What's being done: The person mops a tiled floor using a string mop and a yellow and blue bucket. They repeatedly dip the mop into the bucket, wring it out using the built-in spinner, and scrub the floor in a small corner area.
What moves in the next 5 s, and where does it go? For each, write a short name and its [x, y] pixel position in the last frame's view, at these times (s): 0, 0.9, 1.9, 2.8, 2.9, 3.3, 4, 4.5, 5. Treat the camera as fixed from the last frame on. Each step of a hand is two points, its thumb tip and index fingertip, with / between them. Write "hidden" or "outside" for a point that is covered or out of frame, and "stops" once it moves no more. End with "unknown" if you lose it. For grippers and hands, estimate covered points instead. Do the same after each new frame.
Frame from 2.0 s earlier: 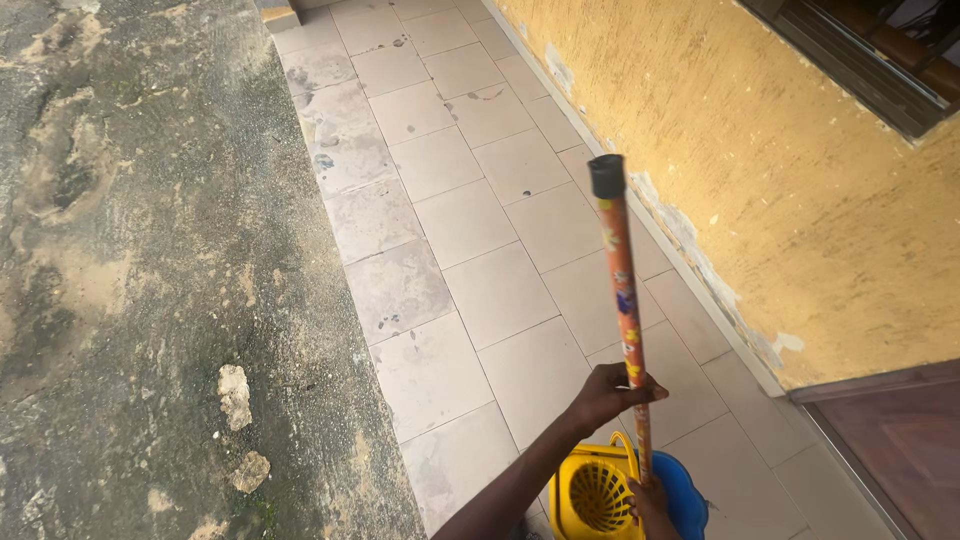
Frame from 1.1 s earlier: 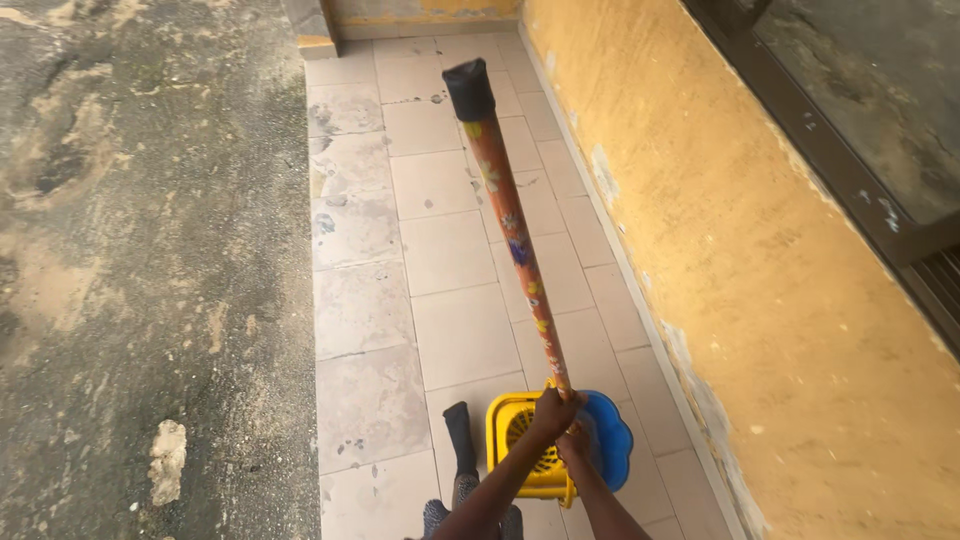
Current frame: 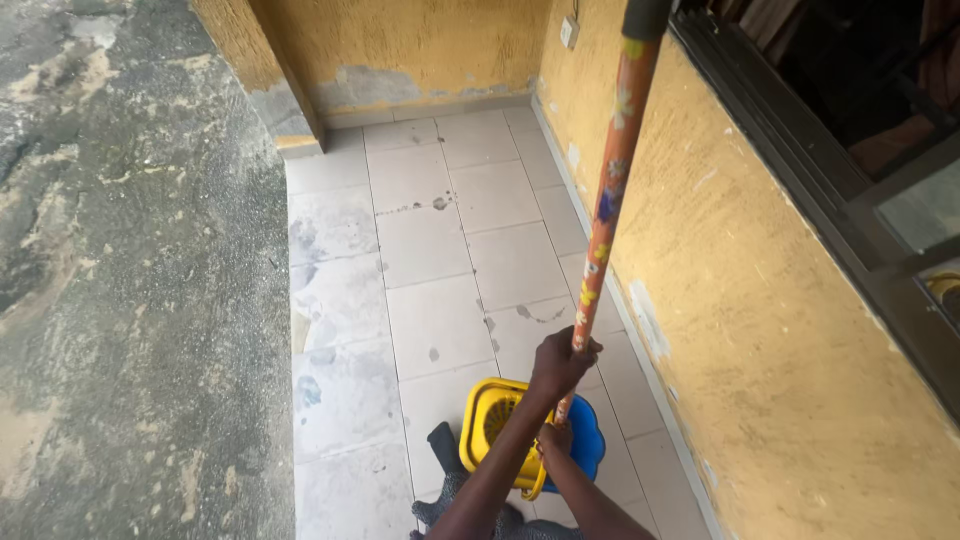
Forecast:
string mop with orange floral handle: [579, 342] [570, 151] [531, 28] [523, 50] [516, 50] [499, 1] [505, 42] outside [499, 103]
yellow and blue mop bucket: [531, 438] [541, 309] [515, 187] [531, 171] [528, 170] stops
left hand: [592, 351]/[590, 347] [581, 94]/[578, 105] outside outside outside [514, 5]/[508, 4] [526, 44]/[527, 46] [533, 16]/[538, 17] [532, 99]/[534, 101]
right hand: [538, 421]/[549, 416] [539, 232]/[547, 233] [521, 82]/[530, 96] [526, 91]/[535, 98] [527, 90]/[535, 97] [513, 98]/[536, 96] outside outside outside

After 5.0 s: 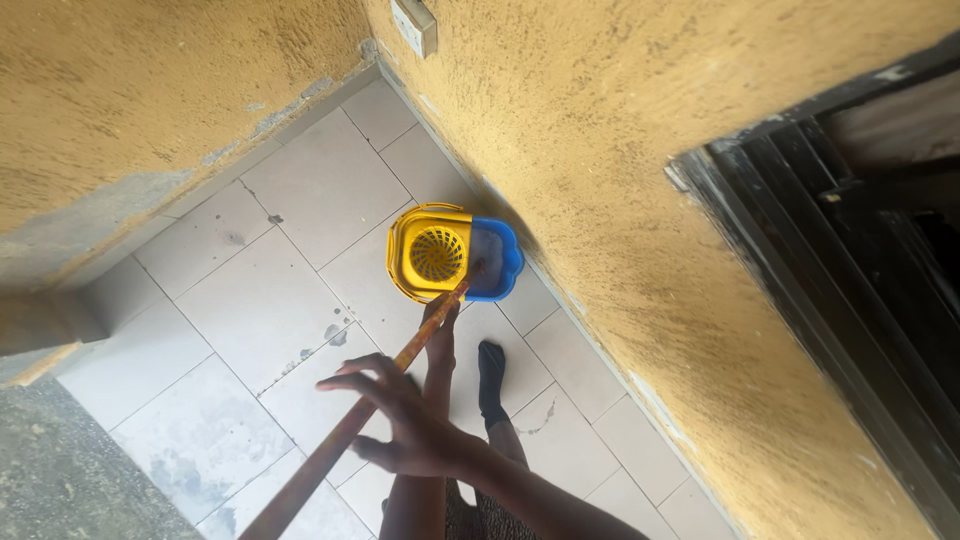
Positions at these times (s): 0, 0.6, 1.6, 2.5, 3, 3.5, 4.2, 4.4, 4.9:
string mop with orange floral handle: [417, 345] [408, 308] [431, 307] [428, 326] [432, 324] [439, 341] [446, 345] [445, 341] [451, 354]
left hand: [460, 303]/[463, 297] [399, 307]/[405, 301] [465, 270]/[468, 271] [463, 268]/[473, 269] [470, 270]/[478, 268] [472, 277]/[478, 267] [473, 281]/[479, 269] [468, 280]/[475, 266] [469, 292]/[474, 275]
right hand: [356, 442]/[329, 390] [475, 271]/[468, 286] [473, 286]/[482, 298] [490, 235]/[481, 248] [495, 227]/[488, 242] [488, 253]/[488, 258] [488, 246]/[487, 251] [487, 239]/[486, 244] [485, 237]/[484, 240]

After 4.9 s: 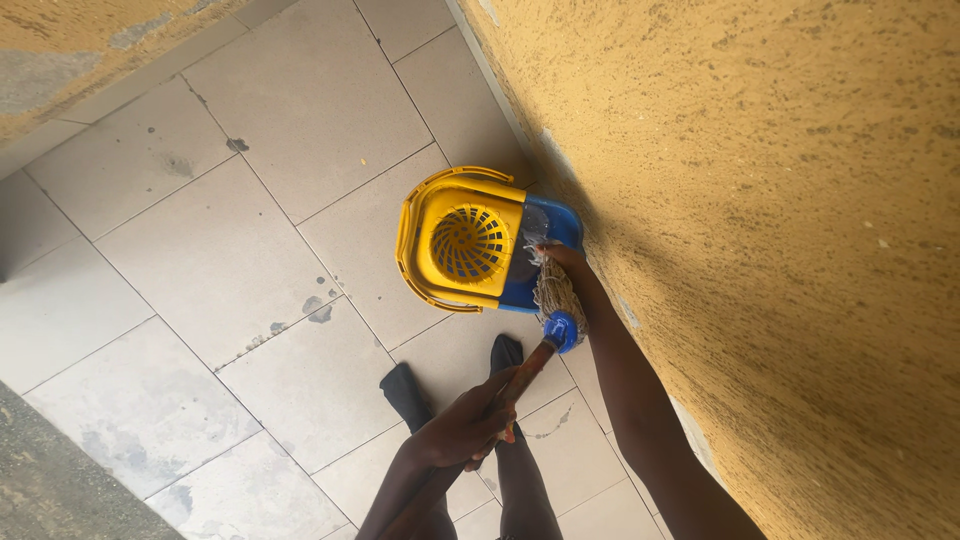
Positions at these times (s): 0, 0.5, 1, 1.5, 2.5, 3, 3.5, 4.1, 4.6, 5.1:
string mop with orange floral handle: [458, 457] [454, 476] outside outside outside outside outside outside outside outside
left hand: [511, 417]/[520, 368] [511, 438]/[521, 387] outside/[536, 487] outside/[557, 523] outside outside/[82, 526] outside [94, 518]/[130, 507] [142, 378]/[148, 418] [173, 243]/[183, 291]
right hand: [528, 242]/[524, 242] [544, 250]/[541, 257] [573, 269]/[567, 280] [579, 268]/[581, 279] outside unknown

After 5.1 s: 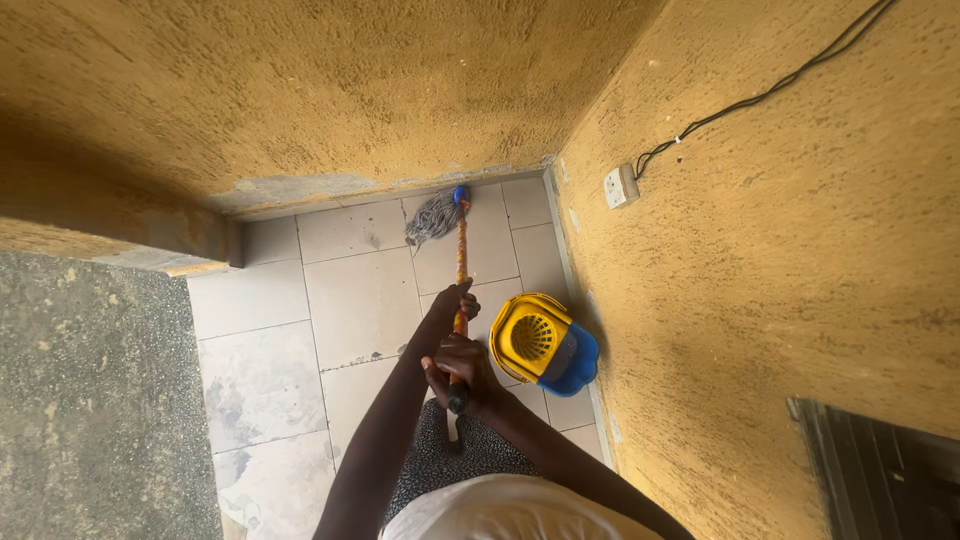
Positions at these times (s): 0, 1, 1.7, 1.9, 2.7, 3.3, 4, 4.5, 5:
string mop with orange floral handle: [462, 293] [601, 284] [610, 227] [604, 187] [578, 246] [598, 262] [564, 278] [509, 301] [441, 308]
left hand: [473, 276]/[463, 292] [628, 299]/[606, 287] [617, 245]/[613, 250] [606, 201]/[601, 205] [593, 240]/[594, 255] [600, 255]/[605, 273] [572, 283]/[575, 293] [520, 299]/[525, 317] [454, 297]/[459, 317]
right hand: [425, 359]/[446, 375] [642, 312]/[633, 318] [665, 231]/[648, 245] [642, 180]/[632, 195] [591, 314]/[602, 305] [628, 339]/[643, 347] [610, 363]/[621, 346] [538, 400]/[550, 384] [457, 397]/[470, 377]

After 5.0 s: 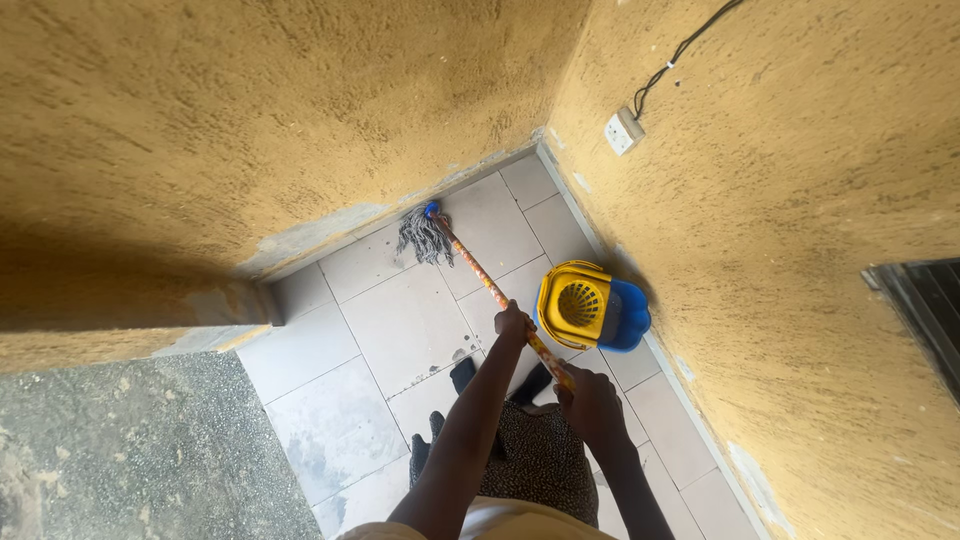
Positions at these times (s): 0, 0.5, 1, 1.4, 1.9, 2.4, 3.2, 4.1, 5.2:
string mop with orange floral handle: [507, 310] [468, 376] [521, 424] [451, 358] [434, 369] [402, 391] [397, 378] [479, 463] [545, 488]
left hand: [511, 297]/[522, 313] [473, 354]/[483, 362] [536, 405]/[548, 413] [472, 339]/[472, 347] [451, 352]/[464, 363] [436, 365]/[443, 371] [408, 356]/[425, 365] [485, 434]/[499, 439] [566, 458]/[576, 466]
right hand: [558, 386]/[562, 364] [534, 445]/[529, 421] [605, 527]/[600, 494] [506, 435]/[505, 403] [488, 460]/[484, 422] [473, 466]/[462, 434] [462, 446]/[446, 411] [585, 538]/[556, 497] outside

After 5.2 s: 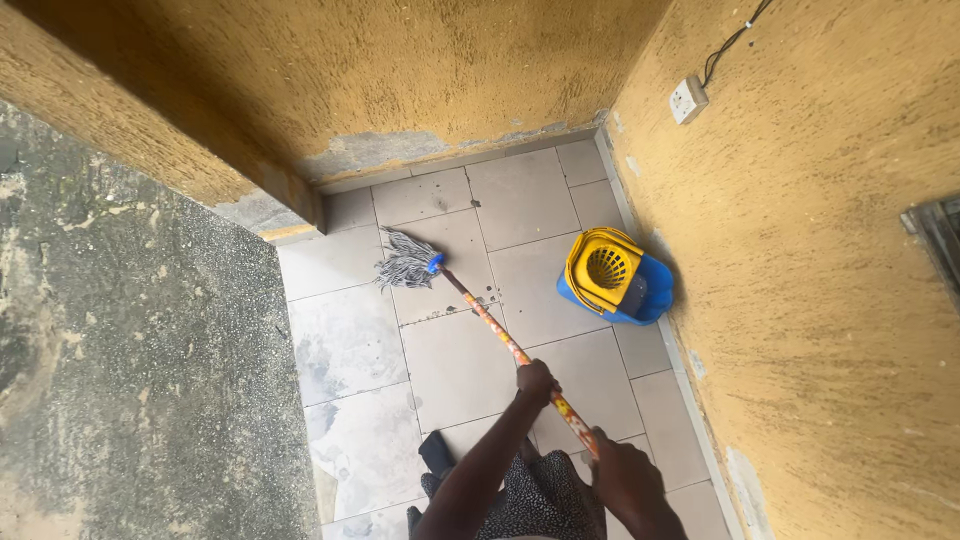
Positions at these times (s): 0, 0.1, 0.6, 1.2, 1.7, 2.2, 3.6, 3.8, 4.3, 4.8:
string mop with orange floral handle: [522, 360] [536, 371] [473, 365] [516, 409] [551, 317] [612, 317] [603, 159] [636, 150] [683, 175] [668, 232]
left hand: [547, 353]/[554, 362] [578, 394]/[573, 398] [484, 349]/[492, 366] [547, 418]/[548, 430] [565, 326]/[568, 332] [611, 329]/[607, 331] [584, 188]/[571, 191] [615, 175]/[611, 182] [667, 212]/[658, 215] [669, 254]/[669, 259]
right hand: [591, 463]/[595, 430] [602, 491]/[609, 453] [496, 465]/[507, 446] outside/[574, 517] [580, 424]/[596, 405] [648, 418]/[666, 390] [549, 164]/[573, 194] [611, 164]/[624, 186] [738, 163]/[723, 183] [774, 324]/[749, 326]

